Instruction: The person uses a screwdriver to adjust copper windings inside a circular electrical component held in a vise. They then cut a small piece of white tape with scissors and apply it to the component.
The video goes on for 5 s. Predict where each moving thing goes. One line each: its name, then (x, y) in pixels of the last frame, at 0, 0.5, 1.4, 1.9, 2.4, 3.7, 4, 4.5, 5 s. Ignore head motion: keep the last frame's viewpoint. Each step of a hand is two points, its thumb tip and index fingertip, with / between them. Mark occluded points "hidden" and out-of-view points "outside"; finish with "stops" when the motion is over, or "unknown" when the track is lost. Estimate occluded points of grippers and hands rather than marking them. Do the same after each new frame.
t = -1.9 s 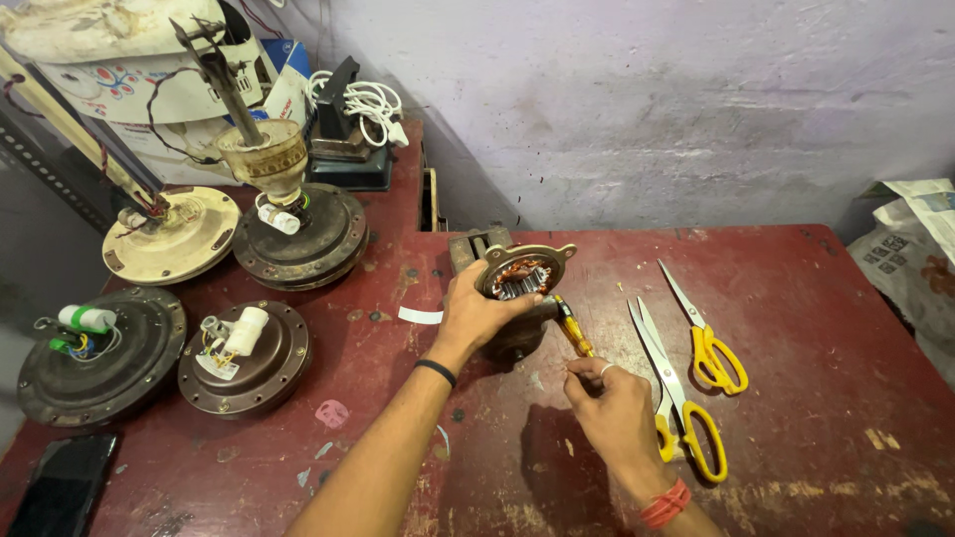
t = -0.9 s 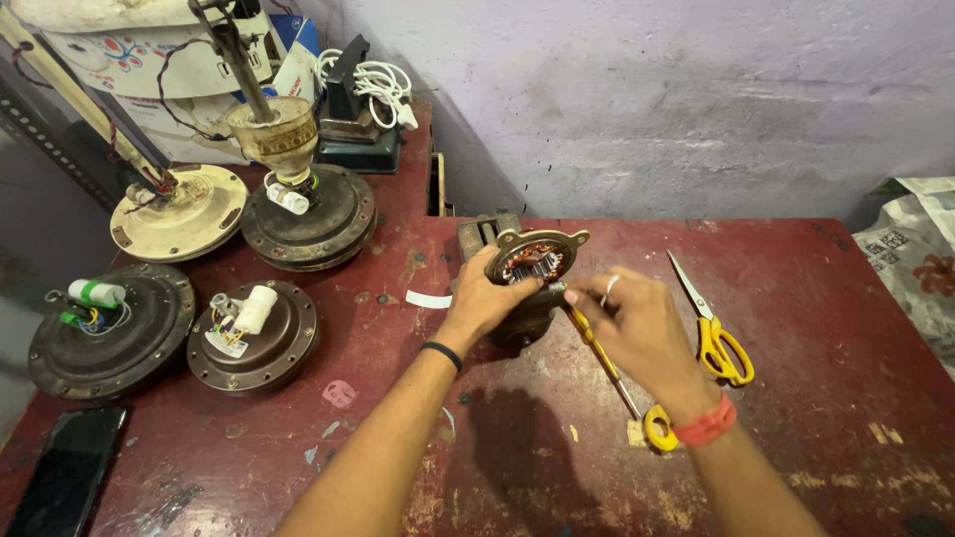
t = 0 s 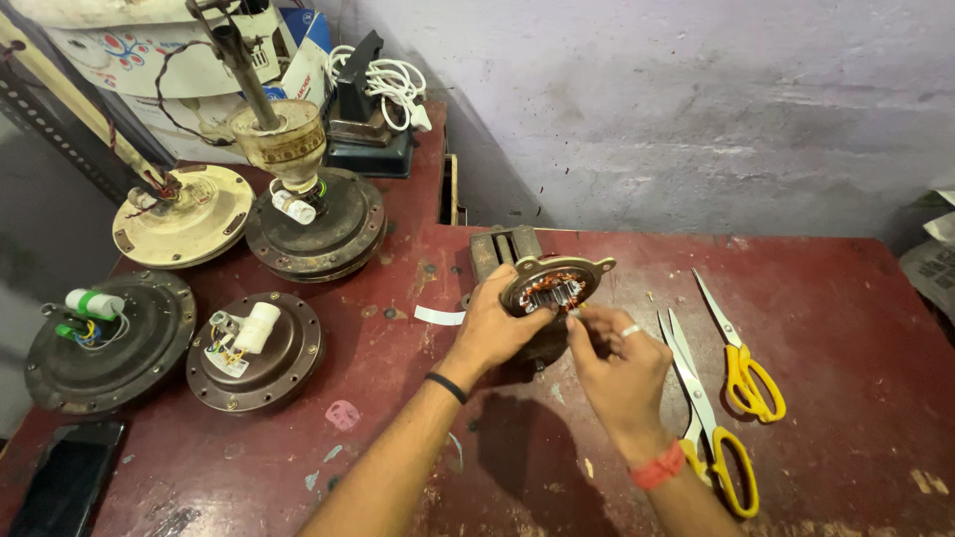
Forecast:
left hand: (550, 312)/(550, 281) (552, 325)/(544, 271) (543, 325)/(540, 290) (558, 320)/(549, 281) (557, 308)/(533, 267) (557, 320)/(548, 286) (551, 314)/(546, 278) (543, 326)/(542, 293) (520, 287)/(550, 260)

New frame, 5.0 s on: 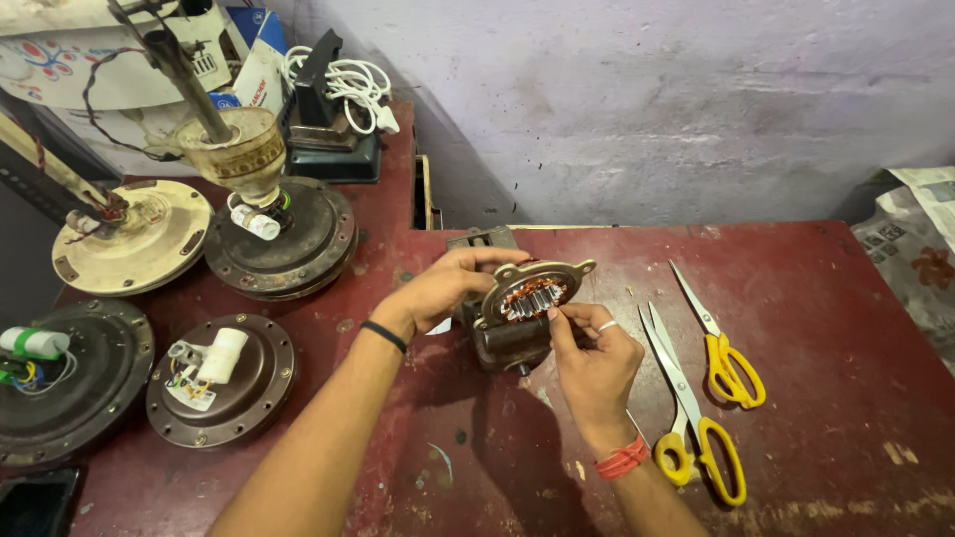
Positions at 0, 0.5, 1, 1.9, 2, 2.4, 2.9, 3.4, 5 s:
thin copper wire strand: (554, 309) hidden hidden hidden hidden hidden (558, 310) (561, 320) (605, 469)
left hand: (495, 292)/(525, 261) (520, 291)/(538, 268) (510, 290)/(530, 281) (519, 281)/(529, 272) (518, 282)/(527, 273) (473, 258)/(479, 246) (546, 317)/(530, 277) (545, 309)/(530, 268) (539, 323)/(532, 287)
right hand: (554, 312)/(559, 308) (543, 313)/(561, 308) (540, 317)/(565, 311) (554, 311)/(557, 314) (556, 310)/(558, 313) (558, 310)/(562, 314) (559, 311)/(563, 314) (563, 323)/(564, 327) (589, 378)/(586, 367)

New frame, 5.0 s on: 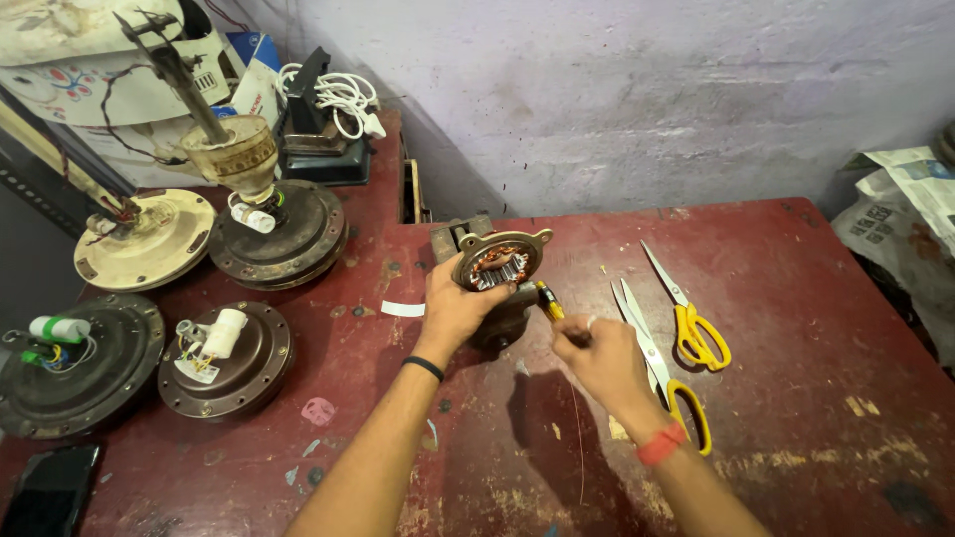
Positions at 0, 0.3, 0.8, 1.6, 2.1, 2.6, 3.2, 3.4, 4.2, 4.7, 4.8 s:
thin copper wire strand: (577, 421) (596, 473) (623, 477) hidden hidden (533, 288) (533, 321) (533, 329) (520, 271) (522, 299) (522, 295)
right hand: (561, 339)/(558, 330) (593, 444)/(588, 443) (655, 520)/(629, 501) (683, 472)/(682, 423) (513, 278)/(531, 240) (535, 290)/(540, 288) (536, 324)/(541, 318) (536, 336)/(542, 328) (520, 272)/(529, 268) (524, 307)/(530, 293) (523, 302)/(528, 287)

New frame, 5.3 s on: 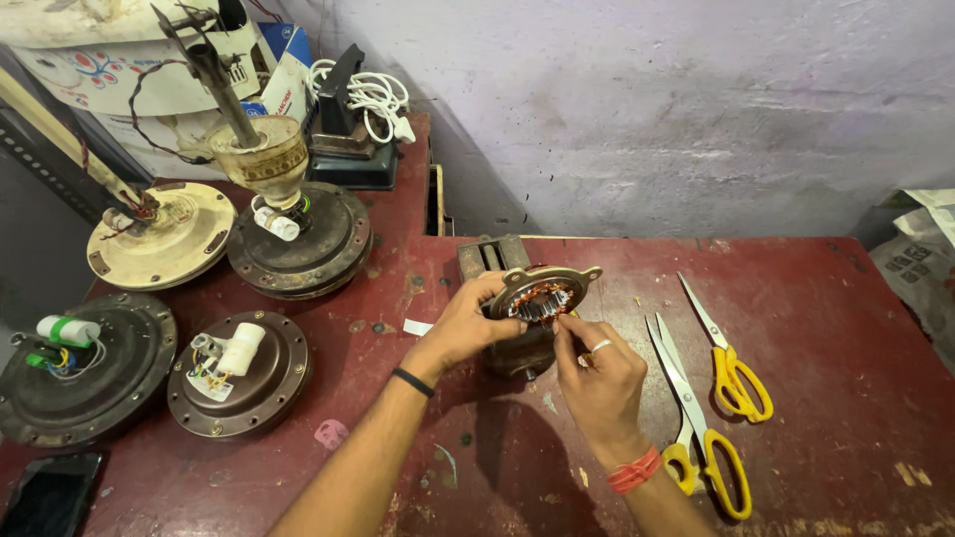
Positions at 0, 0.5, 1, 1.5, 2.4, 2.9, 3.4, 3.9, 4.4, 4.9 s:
thin copper wire strand: (560, 319) (556, 316) (551, 340) (574, 328) (575, 333) (567, 340) (562, 345) (557, 324) stops
left hand: (523, 330)/(527, 299) (542, 327)/(535, 288) (542, 325)/(536, 287) (541, 323)/(533, 288) (544, 330)/(537, 282) (551, 326)/(539, 287) (548, 324)/(538, 284) (547, 324)/(535, 288) (544, 325)/(536, 297) (546, 324)/(536, 297)
right hand: (558, 328)/(560, 315) (557, 324)/(559, 310) (556, 341)/(561, 334) (577, 332)/(577, 333) (578, 335)/(580, 340) (570, 341)/(572, 344) (568, 346)/(569, 353) (563, 329)/(561, 322) (556, 327)/(559, 309) (556, 323)/(556, 312)

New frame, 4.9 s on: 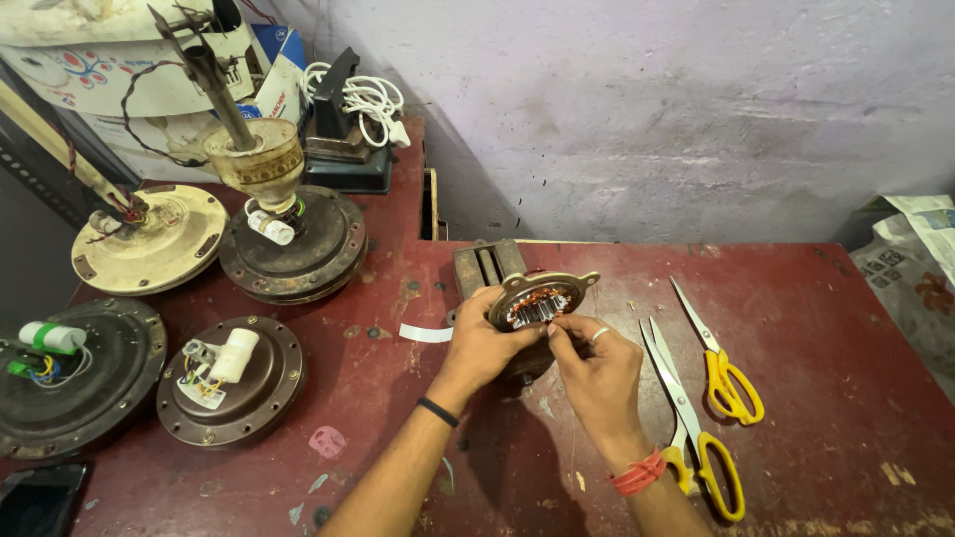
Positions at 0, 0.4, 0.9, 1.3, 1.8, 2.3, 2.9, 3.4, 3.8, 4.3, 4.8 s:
thin copper wire strand: (552, 324) (556, 322) (554, 320) (563, 323) hidden hidden hidden (598, 403) (599, 429) (594, 425) (607, 456)
left hand: (546, 329)/(535, 302) (544, 330)/(534, 299) (540, 327)/(533, 301) (539, 330)/(528, 295) (540, 330)/(530, 297) (540, 330)/(533, 297) (543, 324)/(532, 295) (539, 325)/(530, 297) (539, 327)/(528, 302) (546, 322)/(525, 279) (544, 325)/(527, 282)
right hand: (557, 328)/(556, 317) (555, 328)/(558, 315) (557, 324)/(560, 316) (567, 325)/(568, 326) (556, 326)/(578, 299) (555, 326)/(559, 295) (557, 325)/(543, 285) (559, 324)/(543, 291) (558, 319)/(549, 295) (559, 314)/(564, 286) (584, 361)/(584, 365)

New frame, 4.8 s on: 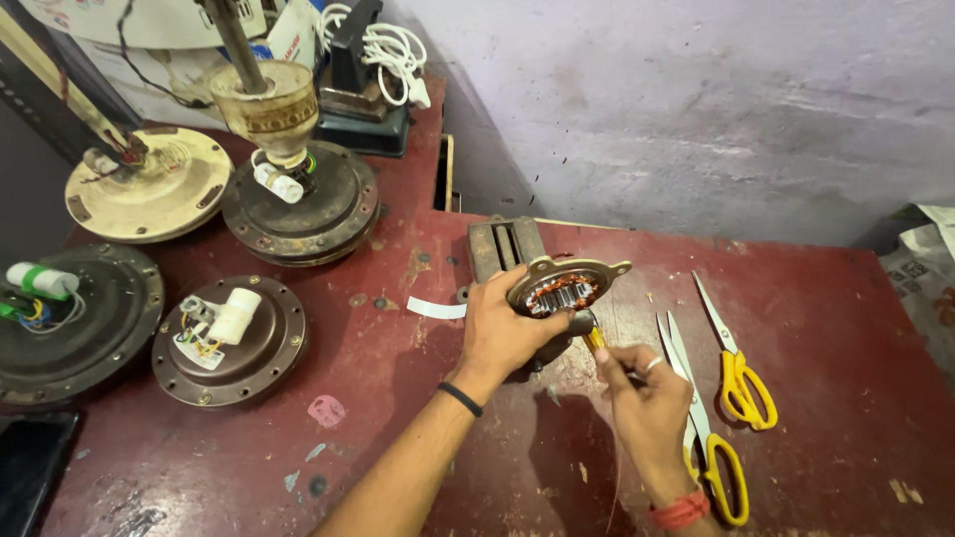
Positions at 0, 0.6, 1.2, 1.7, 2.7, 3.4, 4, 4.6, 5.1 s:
thin copper wire strand: (616, 455) (608, 430) (600, 404) (613, 348) (565, 293) (566, 293) (568, 313) stops
left hand: (566, 316)/(551, 269) (543, 329)/(514, 291) (595, 383)/(603, 357) (604, 371)/(596, 352) (513, 282)/(554, 281) (522, 264)/(541, 284) (503, 273)/(531, 282) (507, 296)/(544, 289) (506, 279)/(535, 272)
right hand: (600, 356)/(599, 360) (620, 441)/(655, 409) (602, 409)/(600, 396) (624, 350)/(624, 338) (568, 295)/(579, 287) (567, 292)/(574, 281) (571, 319)/(580, 316) (568, 314)/(580, 315) (570, 313)/(572, 317)

